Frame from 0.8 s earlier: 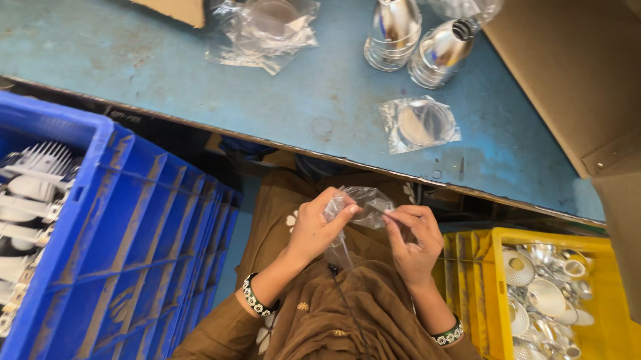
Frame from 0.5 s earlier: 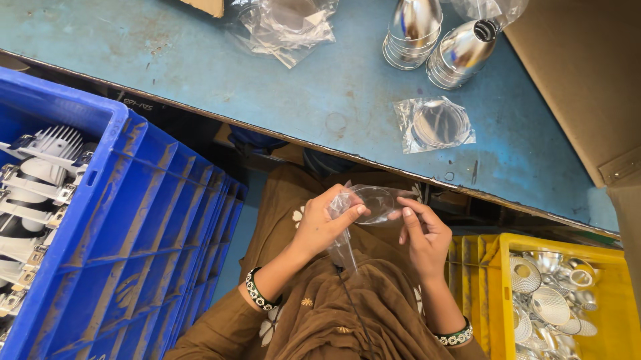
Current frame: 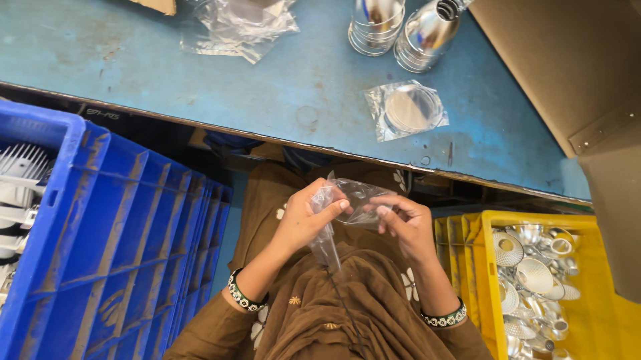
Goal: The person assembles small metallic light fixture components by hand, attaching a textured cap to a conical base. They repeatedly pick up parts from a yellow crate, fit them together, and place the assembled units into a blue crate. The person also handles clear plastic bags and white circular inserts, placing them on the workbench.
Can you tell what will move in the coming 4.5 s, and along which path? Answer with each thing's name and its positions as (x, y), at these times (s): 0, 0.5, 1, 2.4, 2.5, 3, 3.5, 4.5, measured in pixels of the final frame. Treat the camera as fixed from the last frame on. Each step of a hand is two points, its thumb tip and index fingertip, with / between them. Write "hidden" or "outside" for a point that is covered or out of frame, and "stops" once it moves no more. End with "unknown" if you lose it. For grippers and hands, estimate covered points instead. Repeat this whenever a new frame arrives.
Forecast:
small clear plastic bag: (361, 201) (316, 170) (323, 193) outside outside outside hidden hidden
bunch of crumpled clear plastic bags: (324, 220) (283, 199) (287, 197) (501, 5) outside outside outside hidden
clear round lens disc: (365, 203) (431, 151) (419, 108) stops
left hand: (343, 203)/(341, 200) (296, 170)/(294, 169) (307, 179)/(302, 168) outside outside outside outside outside
right hand: (382, 210)/(375, 201) (448, 140)/(447, 131) (427, 130)/(441, 104) (495, 2)/outside outside outside outside outside

